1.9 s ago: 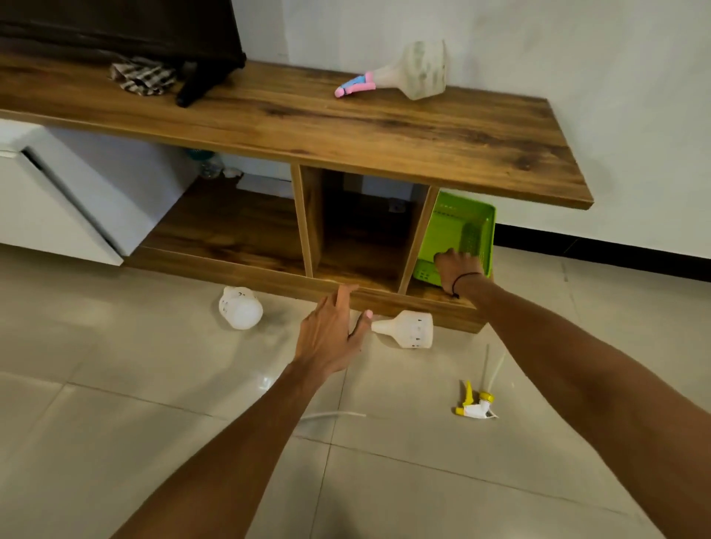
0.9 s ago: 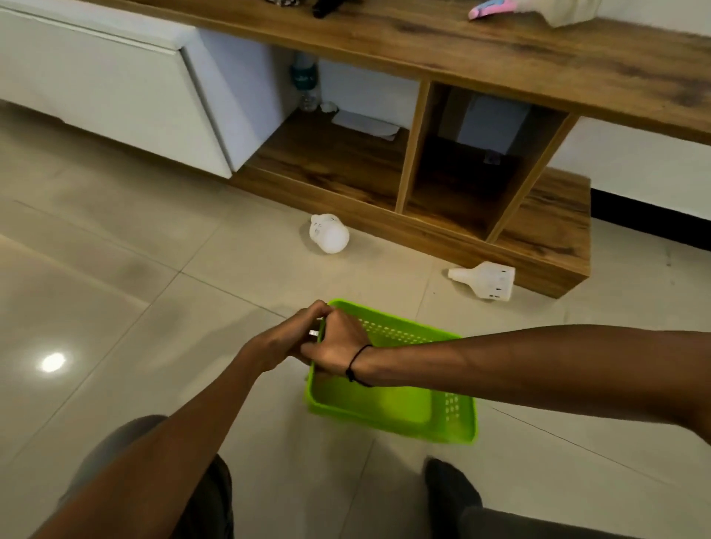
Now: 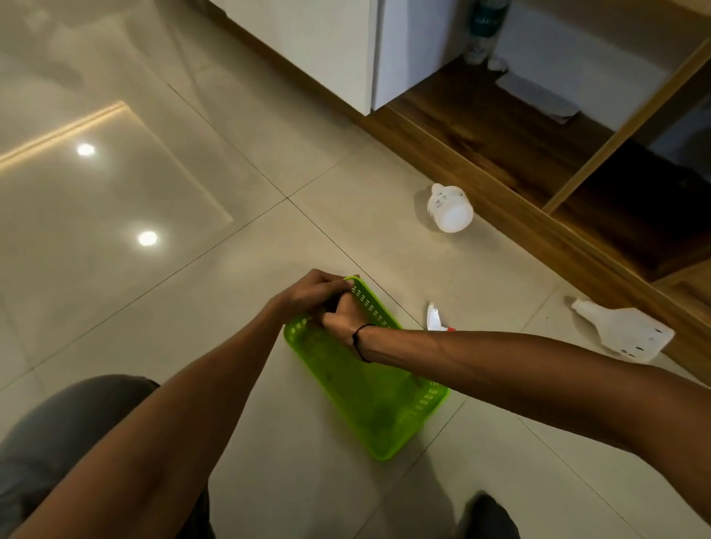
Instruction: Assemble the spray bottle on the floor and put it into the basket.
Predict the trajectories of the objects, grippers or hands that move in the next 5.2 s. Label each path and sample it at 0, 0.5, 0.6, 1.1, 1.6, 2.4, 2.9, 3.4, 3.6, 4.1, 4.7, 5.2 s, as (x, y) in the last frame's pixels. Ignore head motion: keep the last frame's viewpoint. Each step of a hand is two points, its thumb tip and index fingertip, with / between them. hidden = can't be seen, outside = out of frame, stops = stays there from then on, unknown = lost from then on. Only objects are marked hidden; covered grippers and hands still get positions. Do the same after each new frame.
green plastic basket: (369, 372) (373, 355) stops
white plastic bottle: (450, 209) (450, 209) (450, 209) (450, 209) (450, 209) (467, 210) (430, 223) (423, 228) (421, 222) (418, 232) (420, 236) (415, 257)
white spray head with red collar: (435, 319) (435, 319) (435, 319) (435, 319) (449, 275) (526, 210) (590, 73) (572, 61) (526, 98) (459, 163) (485, 196) (500, 216)
left hand: (350, 284)/(348, 296) (353, 262)/(354, 265) (361, 259)/(362, 262) (406, 253)/(403, 262) (444, 218)/(432, 229) (490, 207)/(446, 205) (442, 254)/(414, 208) (442, 261)/(408, 211) (437, 256)/(405, 203) (430, 268)/(408, 212) (421, 271)/(404, 213) (402, 261)/(402, 261)
right hand: (323, 314)/(329, 307) (379, 287)/(378, 278) (406, 281)/(403, 272) (442, 336)/(452, 311) (462, 287)/(467, 278) (518, 224)/(525, 224) (567, 86)/(584, 79) (546, 77)/(565, 67) (506, 116)/(522, 106) (448, 190)/(452, 175) (453, 214)/(460, 209) (470, 236)/(470, 232)

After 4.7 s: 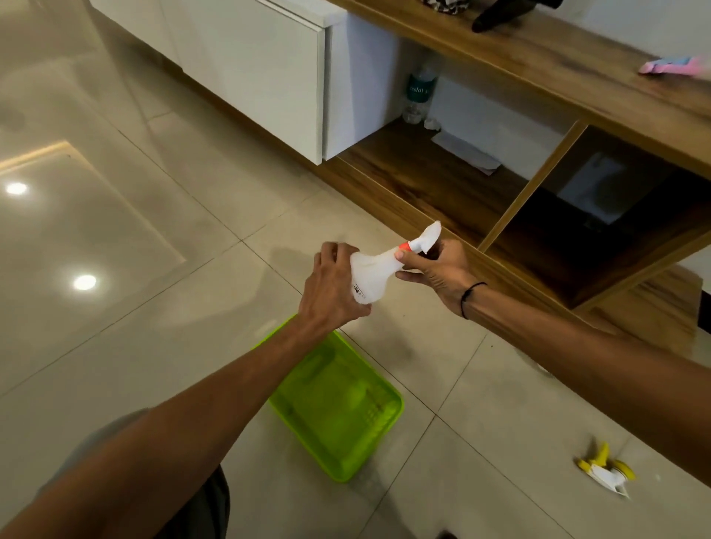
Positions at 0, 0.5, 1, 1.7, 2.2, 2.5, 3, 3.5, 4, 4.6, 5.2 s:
white plastic bottle: (370, 276) (366, 296) (333, 315) (316, 330) (308, 340) (303, 346) (308, 341) stops
white spray head with red collar: (424, 239) (438, 257) (388, 259) (346, 289) (314, 309) (291, 325) (303, 317) stops
white plastic bottle: (558, 356) (558, 356) (558, 356) (558, 356) (558, 356) (558, 356) (558, 356) (558, 356) (558, 356) (579, 362) (560, 377)
yellow and white spray head: (607, 471) (607, 471) (607, 471) (607, 471) (607, 471) (607, 471) (607, 471) (607, 471) (607, 471) (607, 471) (595, 443)
left hand: (373, 309)/(354, 255) (353, 301)/(354, 300) (318, 344)/(332, 307) (320, 366)/(301, 312) (309, 371)/(292, 293) (305, 368)/(286, 322) (273, 340)/(281, 308) (383, 285)/(388, 283) (533, 362)/(534, 361) (575, 371)/(584, 350) (559, 404)/(576, 353)
right hand: (397, 255)/(404, 251) (413, 275)/(413, 272) (373, 291)/(371, 281) (329, 312)/(342, 302) (303, 327)/(328, 313) (291, 337)/(306, 322) (305, 350)/(313, 278) (385, 324)/(409, 301) (531, 394)/(550, 389) (620, 481)/(600, 433) (603, 464)/(608, 441)

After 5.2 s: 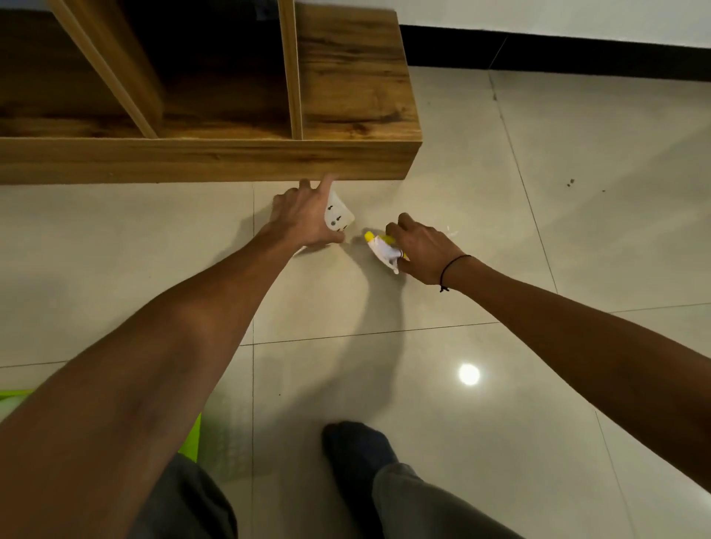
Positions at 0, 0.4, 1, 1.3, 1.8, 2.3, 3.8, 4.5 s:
white plastic bottle: (333, 213) (295, 228) (263, 236) (276, 234) (289, 226) (289, 225) (283, 243) (281, 250)
yellow and white spray head: (384, 250) (392, 176) (385, 157) (360, 179) (345, 193) (352, 195) (369, 217) (358, 225)
left hand: (344, 240)/(329, 180) (290, 193)/(279, 215) (236, 206)/(252, 232) (250, 204)/(268, 232) (263, 200)/(280, 232) (264, 201)/(276, 230) (269, 249)/(273, 231) (286, 297)/(250, 233)
right hand: (402, 259)/(396, 237) (373, 205)/(386, 187) (363, 175)/(370, 150) (339, 202)/(353, 172) (329, 215)/(336, 198) (323, 217)/(339, 199) (334, 238)/(336, 226) (326, 246)/(327, 234)

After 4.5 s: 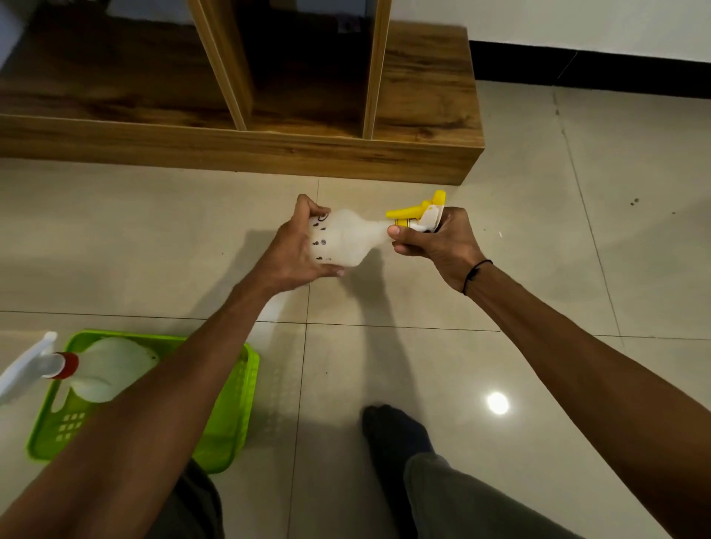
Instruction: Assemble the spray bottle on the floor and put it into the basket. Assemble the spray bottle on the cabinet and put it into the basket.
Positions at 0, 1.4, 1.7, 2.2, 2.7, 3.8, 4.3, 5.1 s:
white plastic bottle: (344, 237) (154, 383) (162, 378) (171, 376) stops
yellow and white spray head: (425, 214) (92, 363) (114, 382) (93, 374) stops
left hand: (347, 278)/(323, 216) (84, 421)/(142, 399) (74, 421)/(159, 401) (26, 460)/(104, 436) outside outside outside unknown
right hand: (392, 233)/(393, 222) (90, 384)/(127, 357) (121, 386)/(142, 360) (82, 413)/(100, 345) outside outside outside outside

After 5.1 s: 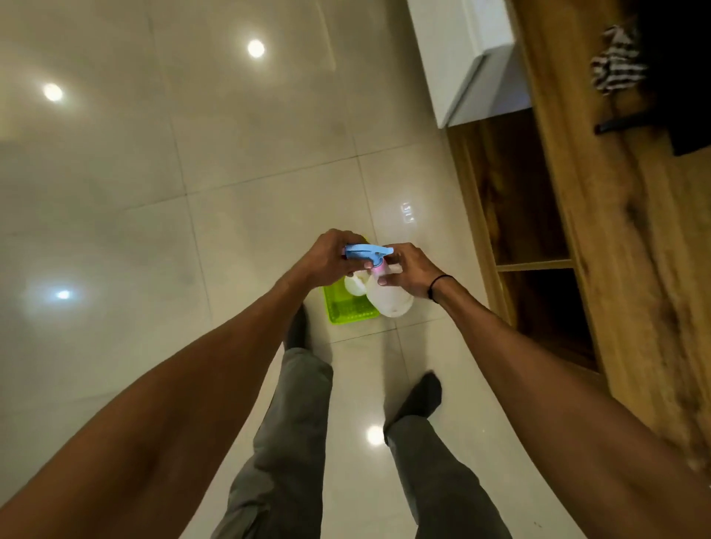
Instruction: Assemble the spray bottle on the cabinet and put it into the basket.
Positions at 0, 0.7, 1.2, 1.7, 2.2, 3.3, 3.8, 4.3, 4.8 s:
spray bottle with pink and blue head: (387, 284) (323, 251) (325, 250) (337, 255) (342, 249) (360, 246) (346, 243) (341, 286) (337, 310)
left hand: (369, 266)/(364, 261) (283, 244)/(290, 247) (282, 245)/(289, 249) (295, 248)/(301, 251) (296, 244)/(302, 246) (312, 234)/(316, 239) (302, 238)/(307, 238) (320, 289)/(330, 290) (342, 309)/(338, 307)
right hand: (383, 287)/(377, 261) (335, 277)/(355, 235) (332, 269)/(359, 233) (357, 233)/(365, 246) (366, 219)/(358, 256) (380, 218)/(371, 244) (372, 217)/(368, 237) (341, 264)/(346, 277) (333, 295)/(334, 309)

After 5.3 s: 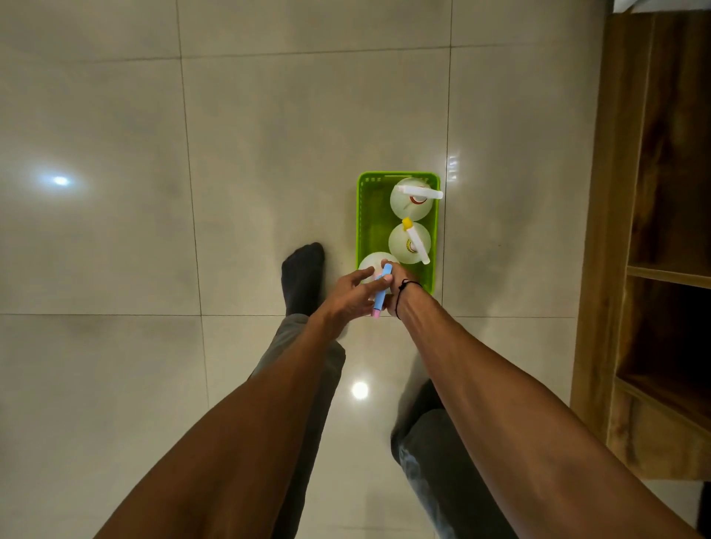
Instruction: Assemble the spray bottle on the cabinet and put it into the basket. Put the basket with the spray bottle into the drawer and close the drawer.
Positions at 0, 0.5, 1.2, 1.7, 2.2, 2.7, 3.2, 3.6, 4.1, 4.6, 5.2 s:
green plastic basket: (398, 233) (398, 233) (412, 218) (463, 129) (537, 93) (536, 105) stops
white plastic bottle: (411, 199) (411, 199) (429, 182) (488, 85) (555, 49) (557, 60) stops
white spray head with red collar: (421, 192) (421, 192) (445, 169) (514, 49) (591, 4) outside stops
white plastic bottle: (409, 242) (409, 242) (422, 226) (480, 134) (566, 83) (583, 70) stops
yellow and white spray head: (417, 240) (417, 240) (435, 220) (495, 126) (575, 83) (581, 79) stops
spray bottle with pink and blue head: (379, 277) (381, 274) (391, 258) (431, 188) (503, 153) stops
left hand: (390, 277)/(375, 270) (377, 258)/(368, 272) (366, 217)/(372, 235) (414, 124)/(414, 159) (490, 91)/(485, 130) (507, 80)/(485, 126) outside outside outside outside outside
right hand: (378, 259)/(376, 274) (399, 281)/(398, 274) (454, 229)/(441, 237) (527, 139)/(496, 161) (608, 80)/(565, 116) (618, 73)/(580, 116) outside outside outside outside outside

